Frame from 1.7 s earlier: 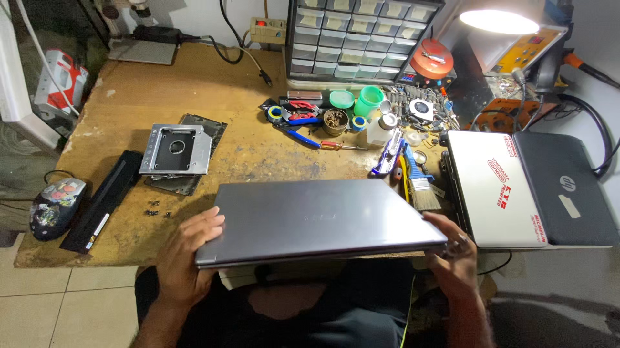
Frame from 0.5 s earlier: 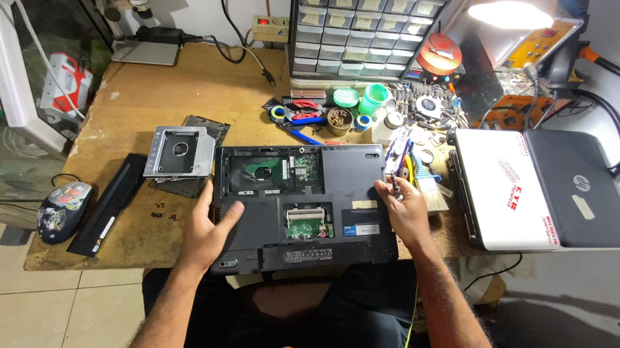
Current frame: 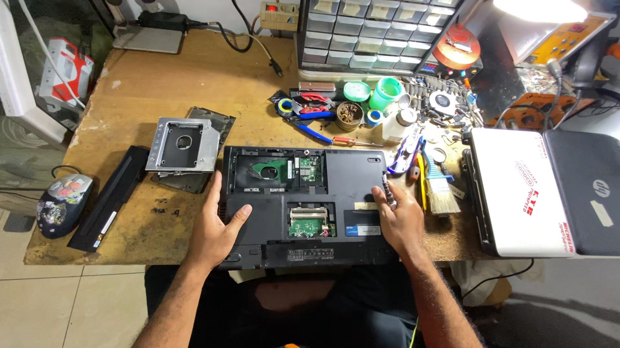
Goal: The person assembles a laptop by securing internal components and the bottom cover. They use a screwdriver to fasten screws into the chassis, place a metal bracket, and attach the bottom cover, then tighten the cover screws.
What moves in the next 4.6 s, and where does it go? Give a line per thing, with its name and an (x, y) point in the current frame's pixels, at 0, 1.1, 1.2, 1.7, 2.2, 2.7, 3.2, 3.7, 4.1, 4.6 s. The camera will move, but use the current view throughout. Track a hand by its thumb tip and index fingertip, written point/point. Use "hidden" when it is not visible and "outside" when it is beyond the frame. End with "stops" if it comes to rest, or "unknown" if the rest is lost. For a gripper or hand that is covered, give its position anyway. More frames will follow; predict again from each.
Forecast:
grey and black precision screwdriver: (388, 191) (350, 193) (347, 195) stops
left hand: (250, 205)/(218, 170) (142, 218)/(141, 213) (142, 218)/(140, 212) (136, 217)/(138, 209) (144, 196)/(148, 193) (148, 218)/(156, 209) (150, 219)/(157, 213) (152, 219)/(159, 214) (153, 219)/(160, 211) (159, 221)/(162, 215)
right hand: (372, 189)/(382, 184) (352, 201)/(348, 184) (350, 205)/(347, 186) stops

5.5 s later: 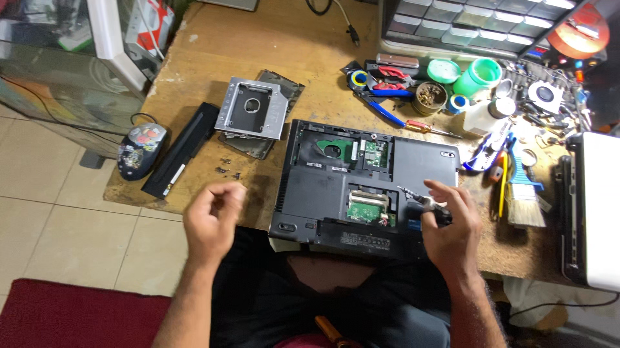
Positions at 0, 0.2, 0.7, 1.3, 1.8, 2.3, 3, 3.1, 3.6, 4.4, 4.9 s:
grey and black precision screwdriver: (424, 201) (412, 226) (370, 249) (368, 251) (400, 245) (429, 228) (450, 231) (452, 231) (479, 255) (458, 255) (449, 261)
tiny black screw: hidden hidden (330, 239) (328, 240) (335, 243) (371, 220) (386, 218) (389, 219) (428, 252) (421, 256) hidden
left hand: (240, 190)/(239, 187) (298, 232)/(293, 222) (326, 243)/(323, 226) (324, 246)/(326, 234) (333, 254)/(332, 234) (340, 242)/(352, 262) (386, 249)/(395, 267) (387, 248)/(399, 268) (411, 254)/(418, 272) (410, 256)/(415, 272) (409, 256)/(414, 263)
right hand: (428, 207)/(426, 183) (398, 232)/(408, 218) (383, 257)/(378, 255) (377, 262)/(370, 252) (398, 251)/(417, 240) (432, 234)/(451, 230) (457, 237)/(476, 233) (459, 238)/(477, 234) (471, 259)/(491, 243) (455, 263)/(451, 250) (445, 269)/(441, 242)

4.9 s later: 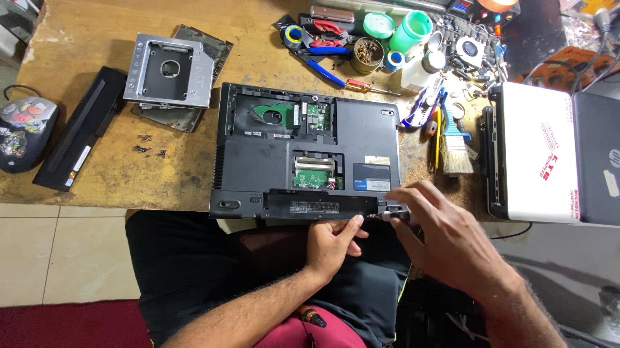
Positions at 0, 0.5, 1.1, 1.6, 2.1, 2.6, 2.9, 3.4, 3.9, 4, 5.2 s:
grey and black precision screwdriver: (395, 217) (395, 216) (392, 217) (403, 197) (372, 173) (375, 180) (356, 199) (356, 206) (338, 211) (330, 210) (267, 212)
tiny black screw: hidden hidden hidden hidden hidden hidden (285, 206) (283, 208) (276, 215) (272, 215) (256, 224)
left hand: (359, 217)/(364, 224) (348, 224)/(354, 227) (312, 230)/(319, 225) (211, 218)/(223, 208) (146, 160)/(142, 159) (165, 176)/(170, 179) (278, 210)/(285, 212) (276, 208)/(279, 209) (251, 216)/(254, 191) (237, 220)/(250, 219) (270, 219)/(280, 229)
right hand: (392, 224)/(387, 199) (387, 214)/(389, 196) (384, 221)/(376, 188) (392, 201)/(398, 197) (376, 172)/(378, 172) (373, 183)/(390, 166) (361, 201)/(380, 193) (355, 210)/(377, 205) (332, 216)/(357, 206) (322, 214)/(342, 203) (269, 212)/(274, 203)

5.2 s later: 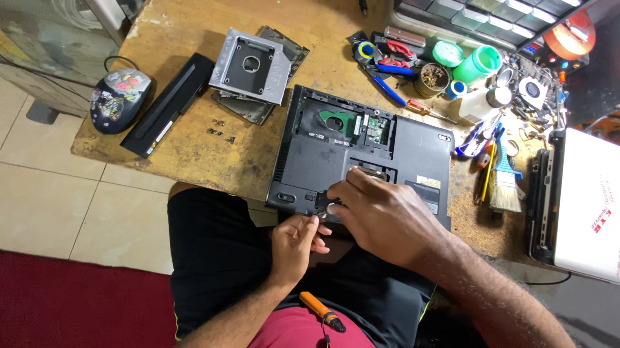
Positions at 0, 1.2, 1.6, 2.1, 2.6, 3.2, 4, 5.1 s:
grey and black precision screwdriver: (331, 209) (327, 209) (330, 207) (333, 211) (402, 191) (430, 205) (435, 223) (418, 208)
left hand: (316, 217)/(323, 229) (327, 220)/(333, 233) (331, 218)/(334, 235) (333, 229)/(331, 232) (216, 145)/(217, 139) (220, 134)/(217, 133) (364, 212)/(359, 202) (363, 235)/(364, 243)
right hand: (335, 209)/(338, 201) (329, 210)/(335, 206) (331, 209)/(333, 201) (335, 219)/(336, 208) (397, 192)/(399, 186) (428, 209)/(444, 197) (441, 228)/(457, 227) (407, 212)/(412, 201)

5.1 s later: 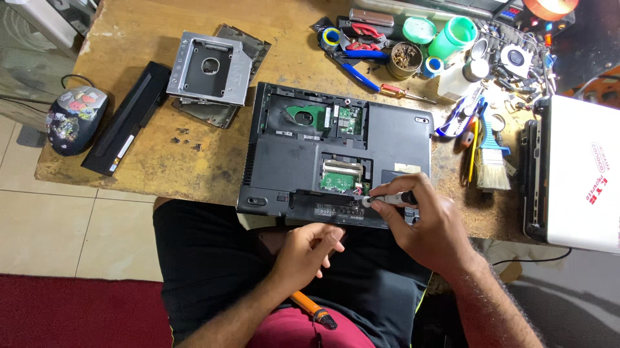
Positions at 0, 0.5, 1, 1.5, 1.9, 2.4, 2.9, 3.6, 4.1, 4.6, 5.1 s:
grey and black precision screwdriver: (387, 200) (372, 197) (361, 198) (358, 199) (358, 196) (360, 200) (359, 199) (364, 196) (365, 197) (380, 193) (410, 227)
left hand: (339, 232)/(344, 239) (341, 213)/(353, 232) (343, 211)/(352, 229) (342, 210)/(353, 235) (342, 215)/(351, 230) (271, 215)/(279, 237) (171, 145)/(171, 131) (175, 146)/(182, 141) (185, 144)/(180, 142) (239, 183)/(245, 189) (334, 222)/(339, 221)
right hand: (376, 205)/(380, 193) (361, 201)/(362, 191) (365, 207)/(348, 183) (365, 199)/(354, 193) (356, 199)/(359, 188) (365, 207)/(348, 189) (361, 207)/(353, 194) (360, 203)/(353, 186) (371, 206)/(353, 188) (364, 205)/(376, 177) (406, 229)/(444, 224)

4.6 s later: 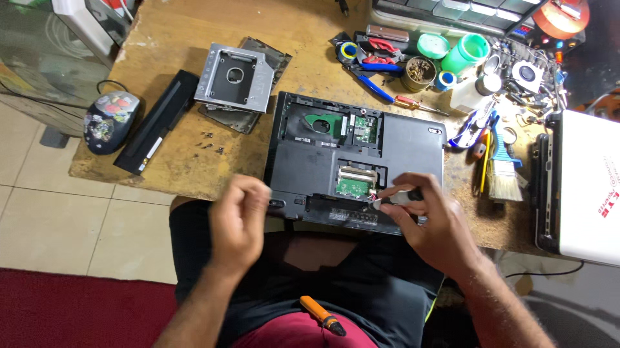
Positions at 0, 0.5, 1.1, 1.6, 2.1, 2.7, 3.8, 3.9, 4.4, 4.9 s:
grey and black precision screwdriver: (395, 199) (425, 232) (421, 236) (406, 221) (388, 222) (375, 224) (377, 223) (374, 223) (414, 213) (409, 199)
left hand: (262, 185)/(267, 191) (349, 226)/(354, 226) (348, 226)/(358, 228) (346, 222)/(359, 244) (345, 223)/(357, 242) (345, 223)/(358, 241) (340, 220)/(356, 236) (340, 220)/(355, 238) (281, 214)/(286, 236) (203, 155)/(202, 149)
right hand: (380, 210)/(392, 183) (421, 234)/(459, 230) (414, 241)/(452, 236) (395, 229)/(418, 212) (375, 231)/(384, 208) (376, 224)/(365, 210) (375, 223)/(370, 213) (366, 227)/(373, 212) (401, 217)/(406, 210) (401, 199)/(407, 193)

